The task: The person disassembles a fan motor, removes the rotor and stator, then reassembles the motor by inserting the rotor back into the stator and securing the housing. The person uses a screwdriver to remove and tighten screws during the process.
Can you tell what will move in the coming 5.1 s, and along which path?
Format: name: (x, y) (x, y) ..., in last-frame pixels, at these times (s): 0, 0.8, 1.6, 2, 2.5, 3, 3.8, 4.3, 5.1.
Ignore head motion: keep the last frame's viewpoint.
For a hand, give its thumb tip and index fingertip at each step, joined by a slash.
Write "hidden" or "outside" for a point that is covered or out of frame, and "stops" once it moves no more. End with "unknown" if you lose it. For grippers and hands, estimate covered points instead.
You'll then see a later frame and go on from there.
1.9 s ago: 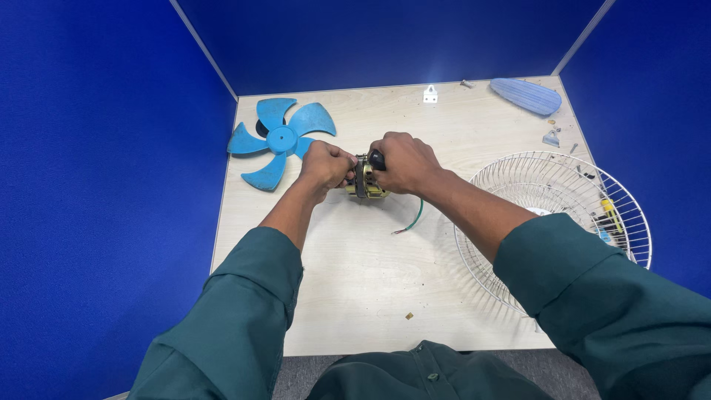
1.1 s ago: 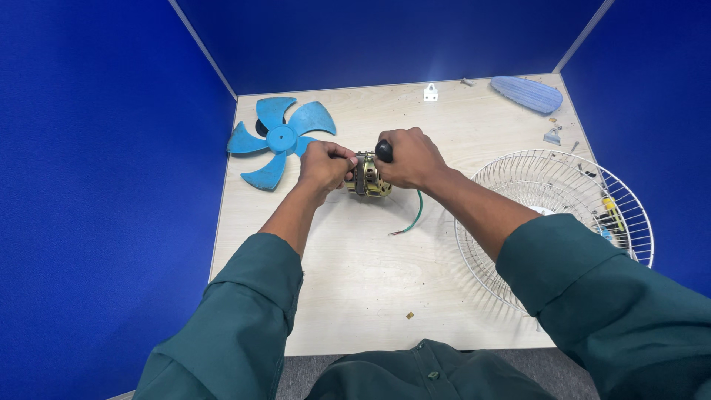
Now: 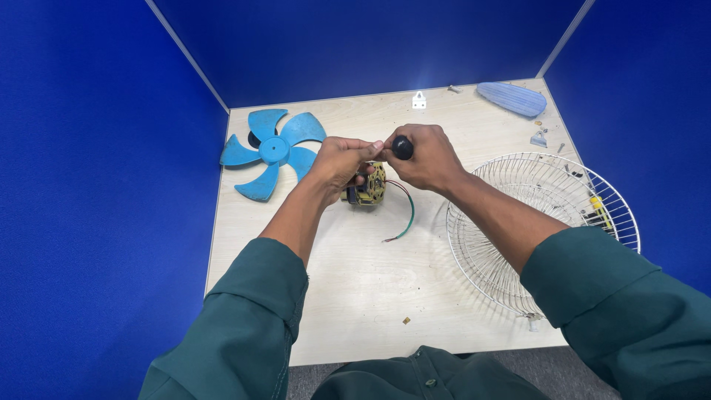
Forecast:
black-handled screwdriver: (404, 149) (565, 123) (580, 136) (566, 151) (547, 173) (536, 213) (538, 214) (516, 194) (540, 214)
copper-wound stator with wires: (353, 191) (356, 174) (357, 176) (359, 177) (357, 176) (360, 176) (358, 177) (357, 187) (371, 204)
brass rear motor housing: (372, 184) (372, 183) (373, 181) (376, 181) (373, 181) (376, 182) (375, 182) (374, 186) (385, 203)
brass front motor housing: (344, 194) hidden hidden (351, 173) (348, 173) (351, 174) (350, 175) (349, 185) (358, 205)
left hand: (382, 146)/(382, 152) (386, 187)/(344, 159) (382, 192)/(347, 162) (382, 198)/(349, 163) (382, 198)/(347, 162) (385, 199)/(352, 164) (384, 201)/(349, 165) (390, 212)/(353, 176) (378, 236)/(353, 182)
right hand: (386, 154)/(390, 155) (552, 145)/(575, 125) (568, 158)/(588, 152) (567, 115)/(584, 127) (608, 144)/(591, 160) (557, 247)/(551, 225) (560, 248)/(560, 225) (509, 208)/(518, 185) (385, 236)/(383, 183)

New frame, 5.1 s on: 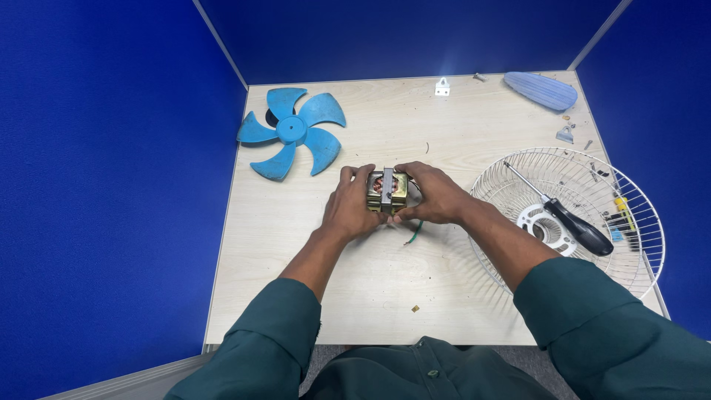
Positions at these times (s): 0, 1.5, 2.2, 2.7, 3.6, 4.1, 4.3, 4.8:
copper-wound stator with wires: (387, 190) (401, 187) (408, 172) (410, 171) (415, 169) (405, 181) (405, 188) (405, 188)
brass rear motor housing: (401, 190) (419, 187) (424, 177) (424, 176) (404, 183) (392, 183) (391, 189) (391, 190)
brass front motor housing: (373, 190) (355, 188) (338, 177) (342, 177) (333, 167) stops
rotor with steel shaft: hidden (365, 189) (343, 171) (344, 170) stops
small yellow shaft spacer: hidden (374, 188) (350, 166) stops
left hand: (391, 224)/(370, 166) (365, 219)/(350, 165) (365, 197)/(325, 166) (369, 191)/(317, 163) (409, 207)/(398, 155) (397, 211)/(395, 165) (395, 217)/(393, 173) (393, 217)/(394, 174)
right hand: (398, 224)/(400, 170) (414, 216)/(413, 166) (408, 203)/(429, 158) (406, 204)/(430, 165) (415, 215)/(425, 205) (415, 208)/(425, 164) (409, 215)/(415, 159) (405, 218)/(407, 164)

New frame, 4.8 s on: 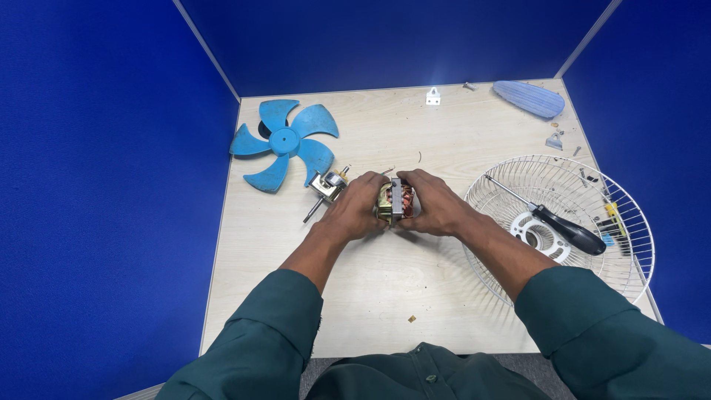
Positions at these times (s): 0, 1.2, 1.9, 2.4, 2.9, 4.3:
copper-wound stator with wires: (399, 199) (413, 191) (424, 182) (424, 173) (423, 163) (436, 137)
brass rear motor housing: (384, 201) (370, 194) (366, 191) (340, 195) (325, 209) (267, 235)
left hand: (387, 228)/(387, 186) (375, 221)/(368, 175) (373, 227)/(354, 160) (363, 221)/(326, 173) (348, 235)/(305, 187) (284, 254)/(241, 217)
right hand: (399, 229)/(400, 176) (416, 222)/(416, 175) (428, 211)/(431, 162) (426, 194)/(438, 154) (427, 177)/(440, 145) (431, 139)/(450, 123)

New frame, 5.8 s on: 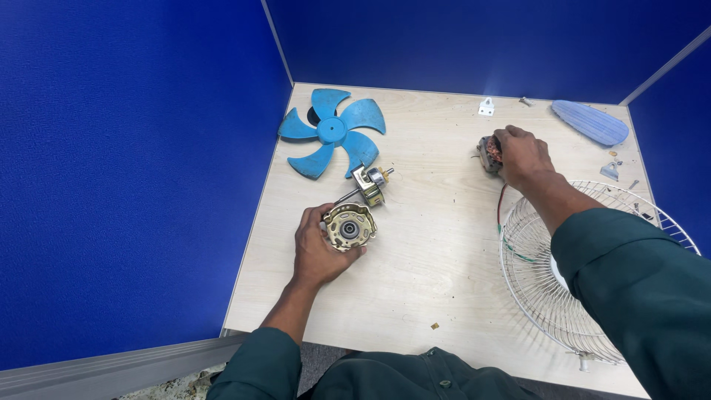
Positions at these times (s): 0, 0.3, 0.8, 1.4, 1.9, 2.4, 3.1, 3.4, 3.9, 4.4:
copper-wound stator with wires: (490, 154) (498, 150) (525, 122) stops
brass rear motor housing: (350, 227) (373, 224) (414, 211) (434, 190) (447, 176) (475, 157) (482, 142) stops
brass front motor housing: (368, 186) (368, 186) (368, 186) (368, 186) (368, 186) (388, 181) (376, 181) (375, 181) (394, 179) (448, 179)
rotor with steel shaft: (375, 177) (375, 177) (375, 177) (375, 177) (375, 177) (377, 174) (379, 170) (377, 173) (398, 175) (455, 177)
small yellow shaft spacer: (386, 174) (386, 174) (386, 174) (386, 174) (386, 174) (386, 170) (387, 164) (386, 168) (408, 172) (465, 179)
white wire fan grille: (591, 267) (591, 267) (591, 267) (605, 270) stops
left hand: (364, 248)/(334, 206) (386, 249)/(359, 201) (423, 238)/(400, 187) (443, 218)/(418, 165) (442, 206)/(422, 153) (393, 195)/(391, 161) (391, 200)/(349, 172) (395, 201)/(349, 167) (407, 207)/(377, 160) (445, 216)/(444, 159)
right hand: (504, 171)/(498, 134) (497, 181)/(509, 145) (464, 175)/(497, 148) (465, 165)/(475, 159) (472, 176)/(473, 175) (490, 167)/(499, 168) (443, 187)/(467, 153) (447, 184)/(466, 149) (429, 178)/(443, 161) (441, 187)/(445, 171)

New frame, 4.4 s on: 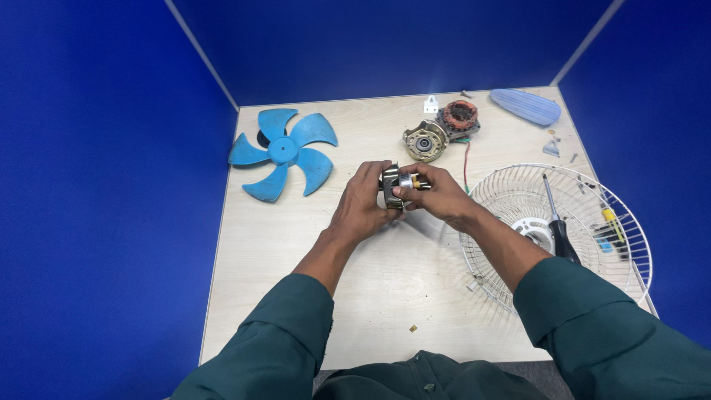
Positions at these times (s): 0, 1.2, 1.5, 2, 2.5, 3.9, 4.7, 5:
brass front motor housing: (390, 188) (400, 184) (399, 181) (388, 185) (358, 192) (349, 208) (338, 215) (338, 215)
rotor with steel shaft: (405, 181) (427, 179) (426, 182) (432, 178) (439, 175) (418, 180) (403, 173) (393, 180)
small yellow shaft spacer: (416, 181) (437, 179) (439, 177) (441, 174) (450, 171) hidden (415, 174) (401, 180)
left hand: (403, 220)/(392, 166) (401, 221)/(394, 164) (395, 215)/(396, 162) (388, 221)/(380, 169) (371, 212)/(336, 166) (371, 229)/(320, 192) (389, 170)/(398, 180) (392, 169)/(391, 183)
right hand: (395, 193)/(397, 177) (415, 187)/(415, 175) (416, 174)/(417, 187) (421, 183)/(421, 172) (430, 180)/(430, 167) (412, 195)/(417, 167) (401, 187)/(407, 163) (398, 192)/(401, 173)

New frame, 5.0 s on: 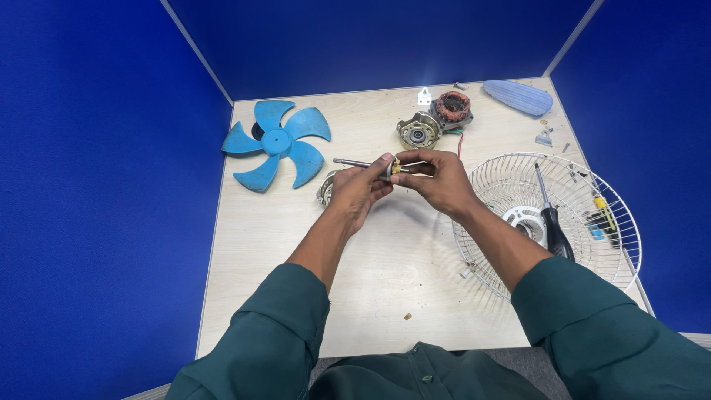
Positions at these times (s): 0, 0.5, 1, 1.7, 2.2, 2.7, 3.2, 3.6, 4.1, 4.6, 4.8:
rotor with steel shaft: (389, 168) (388, 168) (390, 167) (324, 161) (333, 160) (340, 164) (352, 165) (358, 165) (360, 170) (371, 168) (371, 170)
small yellow shaft spacer: (397, 168) (397, 169) (400, 168) (434, 148) (437, 143) (472, 130) (496, 147) (495, 149) (493, 152) stops
left hand: (388, 157)/(386, 171) (390, 156)/(387, 170) (392, 158)/(388, 168) (322, 148)/(323, 161) (335, 149)/(333, 161) (342, 151)/(339, 165) (359, 156)/(352, 170) (366, 155)/(356, 172) (375, 164)/(361, 173) (382, 158)/(369, 170) (383, 158)/(368, 168)
right hand: (394, 180)/(397, 160) (398, 175)/(397, 163) (400, 174)/(400, 165) (432, 153)/(434, 144) (439, 148)/(438, 134) (475, 132)/(477, 123) (501, 149)/(499, 144) (501, 152)/(504, 148) (486, 143)/(487, 138) (376, 179)/(379, 183) (377, 178)/(377, 183)

